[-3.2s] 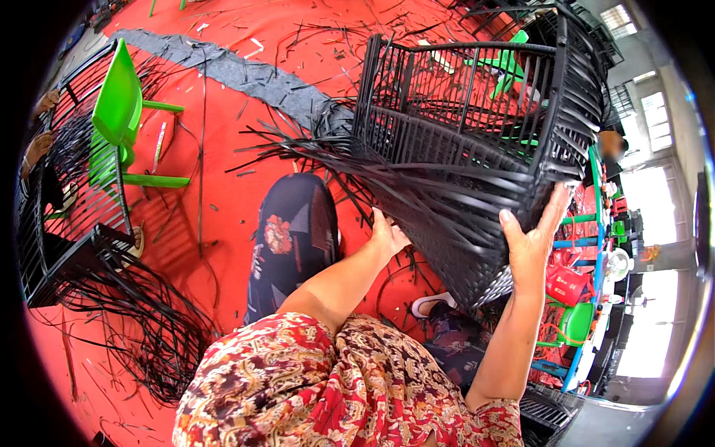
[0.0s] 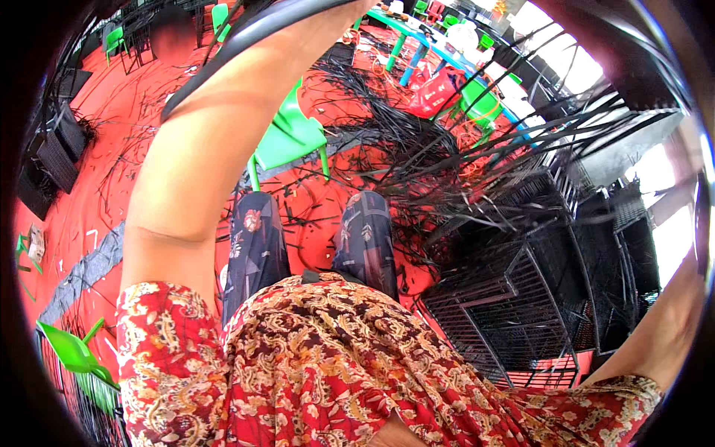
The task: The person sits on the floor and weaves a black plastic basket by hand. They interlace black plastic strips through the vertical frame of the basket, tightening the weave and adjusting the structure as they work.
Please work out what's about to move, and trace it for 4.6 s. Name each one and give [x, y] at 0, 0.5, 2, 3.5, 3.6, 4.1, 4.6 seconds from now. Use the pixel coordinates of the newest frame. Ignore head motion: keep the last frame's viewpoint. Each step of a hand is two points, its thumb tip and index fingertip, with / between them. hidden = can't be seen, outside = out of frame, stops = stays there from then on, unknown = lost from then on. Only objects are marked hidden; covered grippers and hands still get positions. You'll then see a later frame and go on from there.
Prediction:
black woven plastic basket: [631, 56] [269, 91] [238, 169] [247, 240] [251, 243] [258, 239] [259, 238]
left hand: outside [211, 82]/[283, 73] [335, 214]/[360, 212] [149, 232]/[148, 229] [150, 232]/[150, 230] [157, 229]/[158, 235] [160, 237]/[164, 244]

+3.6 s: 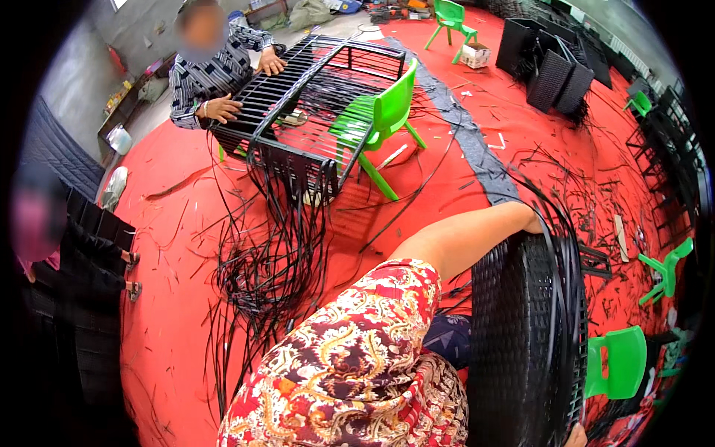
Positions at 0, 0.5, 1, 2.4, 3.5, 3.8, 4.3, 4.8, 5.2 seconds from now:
black woven plastic basket: [525, 333] [526, 340] [525, 341] [538, 442] outside outside outside outside outside
left hand: [547, 235]/[543, 229] [551, 247]/[541, 240] [543, 247]/[532, 244] [503, 186]/[489, 187] outside outside outside outside outside
right hand: [576, 425]/[577, 422] [583, 415]/[585, 410] [583, 416]/[586, 409] outside outside outside outside outside unknown

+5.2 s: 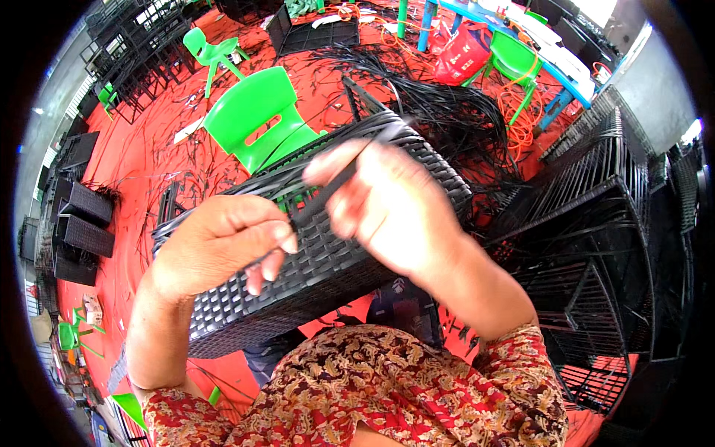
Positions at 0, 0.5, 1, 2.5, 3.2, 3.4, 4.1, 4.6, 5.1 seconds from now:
black woven plastic basket: [318, 246] [318, 246] [318, 246] [386, 192] [386, 196] [383, 197] [380, 201] [379, 193] [339, 229]
black plastic weaving strip: [324, 196] [472, 99] [457, 128] [456, 141] [448, 142] [449, 140] [469, 147] [469, 205] [433, 228]
left hand: [278, 232]/[285, 248] [330, 170]/[326, 187] [401, 158]/[400, 176] [397, 158]/[406, 146] [389, 157]/[409, 153] [384, 162]/[405, 158] [378, 164]/[400, 161] [398, 167]/[403, 157] [354, 215]/[358, 206]
right hand: [390, 144]/[340, 153] [448, 113]/[413, 110] [449, 117]/[425, 126] [470, 138]/[474, 148] [458, 133]/[469, 146] [461, 132]/[468, 146] [484, 145]/[483, 156] [464, 194]/[464, 180] [401, 291]/[405, 241]

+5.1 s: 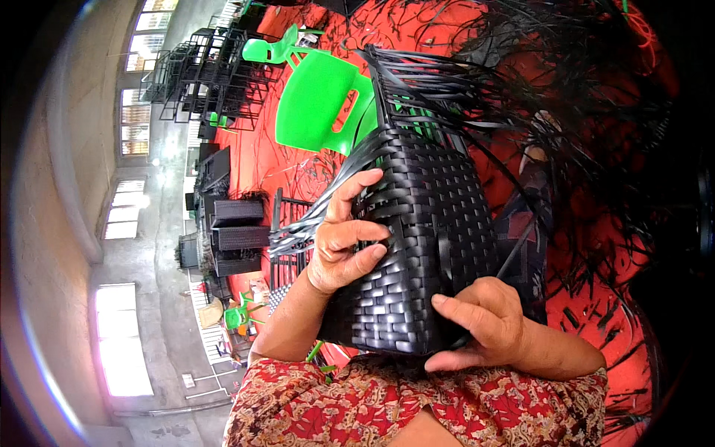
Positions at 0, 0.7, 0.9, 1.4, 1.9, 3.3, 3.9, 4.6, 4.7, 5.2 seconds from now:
black woven plastic basket: [402, 246] [407, 242] [407, 241] [402, 237] [397, 236] [352, 244] [379, 239] [402, 242] [407, 245] [420, 250]
black plastic weaving strip: [508, 259] [503, 256] [503, 252] [486, 239] [453, 242] [441, 232] [459, 242] [432, 269] [452, 247] [489, 264]
left hand: [384, 252]/[388, 238] [383, 244]/[388, 230] [381, 247]/[386, 229] [384, 241]/[384, 223] [390, 233]/[384, 224] [376, 242]/[388, 221] [393, 250]/[411, 230] [389, 258]/[412, 240] [386, 258]/[409, 240] [372, 255]/[403, 236]
right hand: [428, 360]/[438, 301] [594, 189]/[575, 212] [556, 175]/[562, 200] [464, 199]/[479, 209] [446, 244]/[443, 213] [451, 215]/[444, 211] [448, 257]/[445, 230] [452, 272]/[449, 243] [476, 246]/[471, 228] [473, 211]/[476, 217]

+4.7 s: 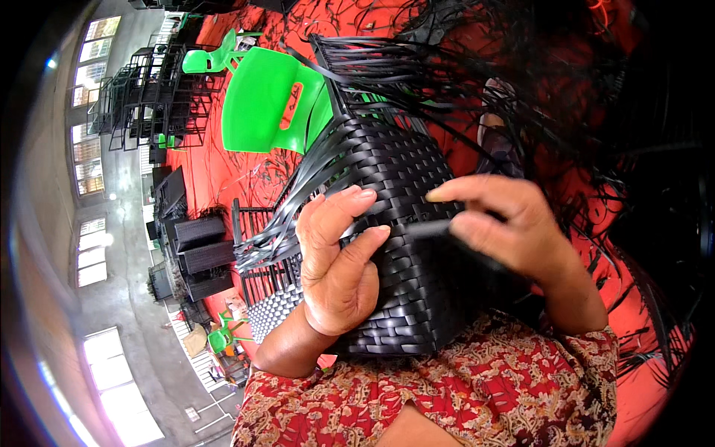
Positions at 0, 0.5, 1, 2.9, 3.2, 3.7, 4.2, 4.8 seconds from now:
black woven plastic basket: [380, 235] [394, 237] [383, 238] [383, 242] [386, 245] [373, 238] [363, 230] [364, 228]
black plastic weaving strip: [430, 229] [471, 241] [467, 242] [473, 239] [489, 247] [479, 247] [474, 234] [474, 249]
left hand: [359, 253]/[382, 229] [343, 252]/[374, 226] [344, 252]/[377, 230] [368, 242]/[390, 226] [379, 239]/[398, 223] [380, 253]/[406, 232] [365, 250]/[393, 226] [362, 255]/[396, 229]
right hand: [457, 224]/[447, 205] [446, 187]/[449, 193] [434, 210]/[439, 211] [431, 218]/[423, 210] [431, 218]/[424, 216] [426, 219]/[420, 226] [412, 208]/[410, 216] [418, 213]/[421, 222]

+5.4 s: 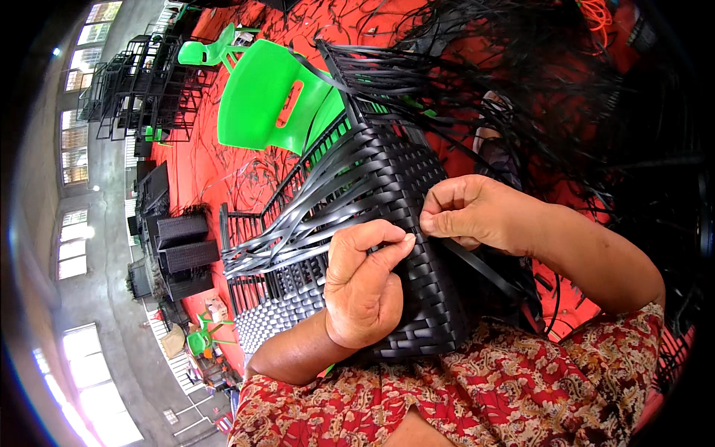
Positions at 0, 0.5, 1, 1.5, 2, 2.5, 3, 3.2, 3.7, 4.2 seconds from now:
black woven plastic basket: [374, 235] [381, 236] [383, 236] [380, 233] [381, 234] [378, 235] [369, 232] [362, 234] [344, 232] [343, 235]
black plastic weaving strip: [478, 264] [479, 262] [481, 261] [472, 264] [475, 260] [482, 251] [474, 256] [476, 253] [470, 250] [458, 210]
left hand: [380, 268]/[407, 240] [377, 266]/[411, 241] [375, 267]/[406, 242] [372, 266]/[405, 239] [366, 262]/[402, 235] [359, 251]/[393, 226] [373, 237]/[392, 221] [368, 238]/[395, 221] [380, 233]/[401, 213] [374, 245]/[404, 218]
right hand: [425, 223]/[430, 234] [436, 224]/[439, 219] [436, 221]/[443, 212] [426, 222]/[431, 211] [429, 221]/[435, 213] [432, 210]/[435, 199] [431, 211]/[433, 201] [434, 210]/[436, 201] [432, 203]/[438, 196] [458, 209]/[444, 200]

